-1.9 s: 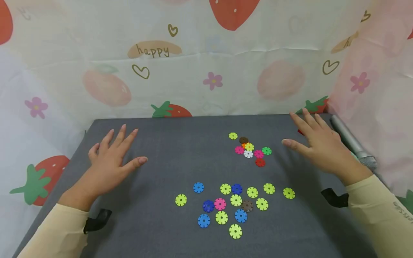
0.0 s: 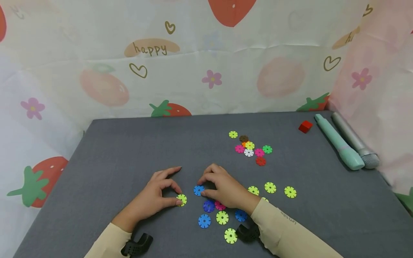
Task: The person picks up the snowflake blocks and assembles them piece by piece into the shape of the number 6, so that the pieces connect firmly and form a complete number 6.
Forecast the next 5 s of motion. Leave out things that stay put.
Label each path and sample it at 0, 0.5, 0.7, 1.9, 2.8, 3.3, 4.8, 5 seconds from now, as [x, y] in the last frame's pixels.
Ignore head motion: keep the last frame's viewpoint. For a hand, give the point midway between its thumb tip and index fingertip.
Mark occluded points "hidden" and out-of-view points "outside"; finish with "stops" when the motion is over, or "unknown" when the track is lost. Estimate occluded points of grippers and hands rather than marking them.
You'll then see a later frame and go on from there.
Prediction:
yellow-green snowflake block: [182, 200] [175, 184] [175, 180] [207, 175] [211, 183] [208, 177] stops
light blue snowflake block: [199, 190] [200, 186] [202, 184] [224, 172] [218, 181] [216, 174] stops
yellow-green snowflake block: [225, 189] [225, 189] [225, 189] [225, 189] [225, 189] [225, 189] [226, 176] [226, 171]
left hand: [182, 194] [178, 182] [177, 176] [204, 173] [208, 180] [205, 175] stops
right hand: [198, 185] [200, 182] [199, 178] [223, 169] [219, 177] [220, 170] [225, 173] [226, 169]

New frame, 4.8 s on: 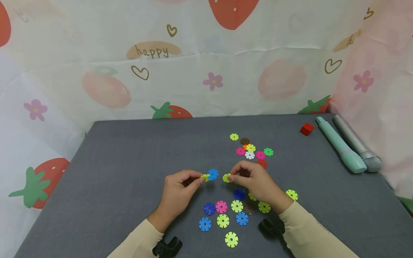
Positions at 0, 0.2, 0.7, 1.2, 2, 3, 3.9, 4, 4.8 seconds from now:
yellow-green snowflake block: [205, 178] [206, 179] [207, 181] [207, 181] [208, 181] [189, 171] [202, 185] [201, 186] hidden
light blue snowflake block: [213, 174] [214, 176] [216, 179] [215, 179] [216, 179] [194, 167] [201, 179] [202, 180] [208, 187]
yellow-green snowflake block: [227, 178] [227, 173] [225, 175] [226, 177] [223, 177] [201, 162] [203, 171] [204, 173] [213, 180]
dark blue snowflake block: [239, 194] [239, 194] [239, 194] [239, 194] [239, 194] [241, 190] [232, 174] [231, 174] [224, 178]
left hand: [203, 175] [204, 176] [205, 177] [204, 177] [204, 178] [194, 164] [204, 171] [204, 171] [209, 177]
right hand: [226, 175] [227, 172] [225, 174] [225, 175] [223, 175] [236, 186] [230, 173] [230, 173] [223, 177]

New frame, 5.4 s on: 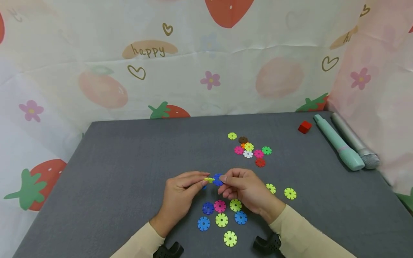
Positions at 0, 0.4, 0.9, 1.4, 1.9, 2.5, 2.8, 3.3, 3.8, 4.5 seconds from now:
yellow-green snowflake block: [209, 180] [208, 179] [205, 175] [195, 173] [204, 182] [205, 185] [205, 184] [205, 187] [206, 188] hidden
dark blue snowflake block: [218, 180] [217, 179] [213, 171] [200, 165] [211, 177] [214, 182] [214, 181] [214, 185] [214, 184] [199, 174]
yellow-green snowflake block: [236, 205] [236, 205] [236, 205] [236, 205] [234, 195] [225, 176] [225, 179] [223, 183] [220, 178] [197, 167]
left hand: [206, 177] [206, 175] [202, 172] [192, 169] [206, 174] [211, 179] [211, 179] [213, 182] [212, 178] [198, 169]
right hand: [218, 177] [217, 177] [219, 172] [228, 198] [228, 189] [225, 174] [224, 177] [222, 182] [219, 176] [219, 199]

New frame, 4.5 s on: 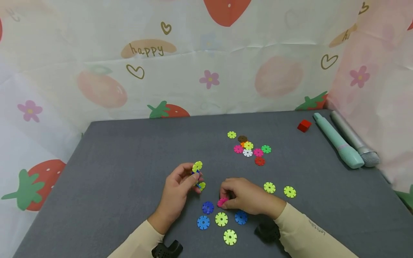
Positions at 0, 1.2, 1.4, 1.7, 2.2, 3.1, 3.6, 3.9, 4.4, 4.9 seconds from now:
yellow-green snowflake block: [201, 186] [208, 192] [206, 192] [206, 190] [207, 187] [213, 184] [212, 197] [209, 191] [208, 194] [208, 194]
light blue snowflake block: [198, 187] hidden hidden hidden [202, 185] [205, 184] [205, 196] [204, 192] [202, 195] [203, 196]
yellow-green snowflake block: hidden hidden hidden hidden [195, 182] [197, 183] [197, 191] [196, 189] stops
dark blue snowflake block: [198, 173] [208, 185] [208, 187] [206, 188] [195, 175] hidden hidden hidden hidden hidden
yellow-green snowflake block: [197, 166] [212, 178] [213, 180] [212, 180] [191, 167] [187, 172] [192, 175] [192, 176] [197, 179] [197, 180]
pink snowflake block: [222, 202] [222, 176] [222, 178] [220, 179] [197, 159] [192, 166] [198, 168] [200, 170] [206, 176] [207, 178]
yellow-green snowflake block: [221, 219] [221, 219] [221, 219] [221, 219] [221, 219] [220, 209] [221, 189] [223, 178] [221, 174] [219, 177]
left hand: [197, 169] [208, 178] [208, 178] [208, 177] [192, 163] [195, 163] [199, 165] [199, 169] [205, 173] [206, 175]
right hand: [218, 198] [222, 174] [222, 176] [220, 177] [211, 201] [218, 204] [220, 185] [222, 179] [220, 174] [218, 176]

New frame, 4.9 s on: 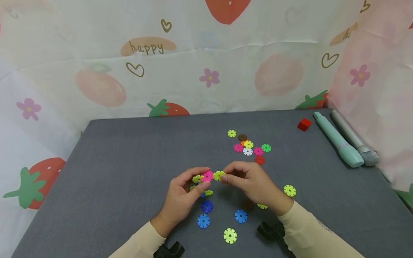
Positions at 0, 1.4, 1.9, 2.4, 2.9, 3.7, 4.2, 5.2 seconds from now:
yellow-green snowflake block: [208, 193] [205, 189] [202, 183] [204, 185] [213, 170] [226, 183] [226, 183] hidden
light blue snowflake block: [203, 195] [199, 188] [195, 184] [196, 185] [206, 174] [218, 184] [220, 185] [221, 187]
yellow-green snowflake block: [194, 188] [194, 184] [187, 183] [187, 183] [199, 175] [210, 184] [213, 185] [215, 186]
dark blue snowflake block: hidden hidden hidden hidden [193, 175] [204, 182] [206, 185] [209, 187]
yellow-green snowflake block: [197, 179] [187, 171] [177, 171] [176, 170] [185, 173] [199, 178] [202, 180] hidden
pink snowflake block: [207, 177] [194, 168] [183, 165] hidden hidden hidden hidden hidden
yellow-green snowflake block: [219, 176] [200, 161] [186, 157] [185, 158] [186, 160] [197, 168] [203, 172] [208, 177]
dark blue snowflake block: [206, 206] [206, 206] [206, 206] [208, 206] [211, 199] [222, 176] [222, 172] [218, 175]
left hand: [207, 174] [195, 164] [184, 160] [184, 159] [187, 160] [197, 167] [201, 169] [206, 176]
right hand: [218, 175] [216, 170] [203, 197] [204, 201] [210, 193] [222, 171] [223, 170] [219, 172]

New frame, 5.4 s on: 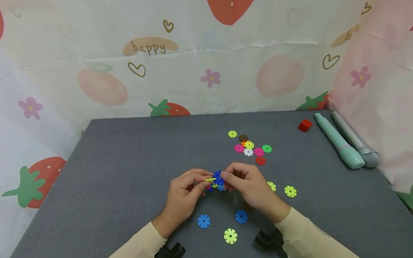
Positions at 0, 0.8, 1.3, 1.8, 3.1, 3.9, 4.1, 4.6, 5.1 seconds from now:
yellow-green snowflake block: hidden [227, 180] [225, 173] [221, 172] [230, 170] [234, 173] hidden hidden hidden
light blue snowflake block: [221, 188] [220, 181] [217, 175] [214, 174] [223, 174] [227, 177] [228, 179] stops
yellow-green snowflake block: [216, 186] [214, 181] [211, 177] [207, 176] [216, 177] [221, 180] stops
dark blue snowflake block: [211, 188] [207, 182] [204, 177] [199, 176] [209, 178] [214, 182] stops
yellow-green snowflake block: hidden [204, 178] [199, 176] [193, 174] hidden [206, 182] stops
yellow-green snowflake block: [210, 180] [199, 171] [189, 167] [183, 164] [192, 172] [196, 174] stops
dark blue snowflake block: [219, 178] [207, 167] [194, 163] [188, 159] [198, 168] [201, 169] stops
yellow-green snowflake block: [272, 186] [272, 186] [272, 186] [272, 186] [268, 183] [245, 174] [236, 174] [218, 168] [211, 168]
left hand: [208, 178] [200, 169] [196, 162] [190, 156] [200, 166] [202, 167] stops
right hand: [219, 174] [224, 166] [237, 155] [262, 145] [264, 179] [243, 175] [235, 174] [219, 168] [213, 169]

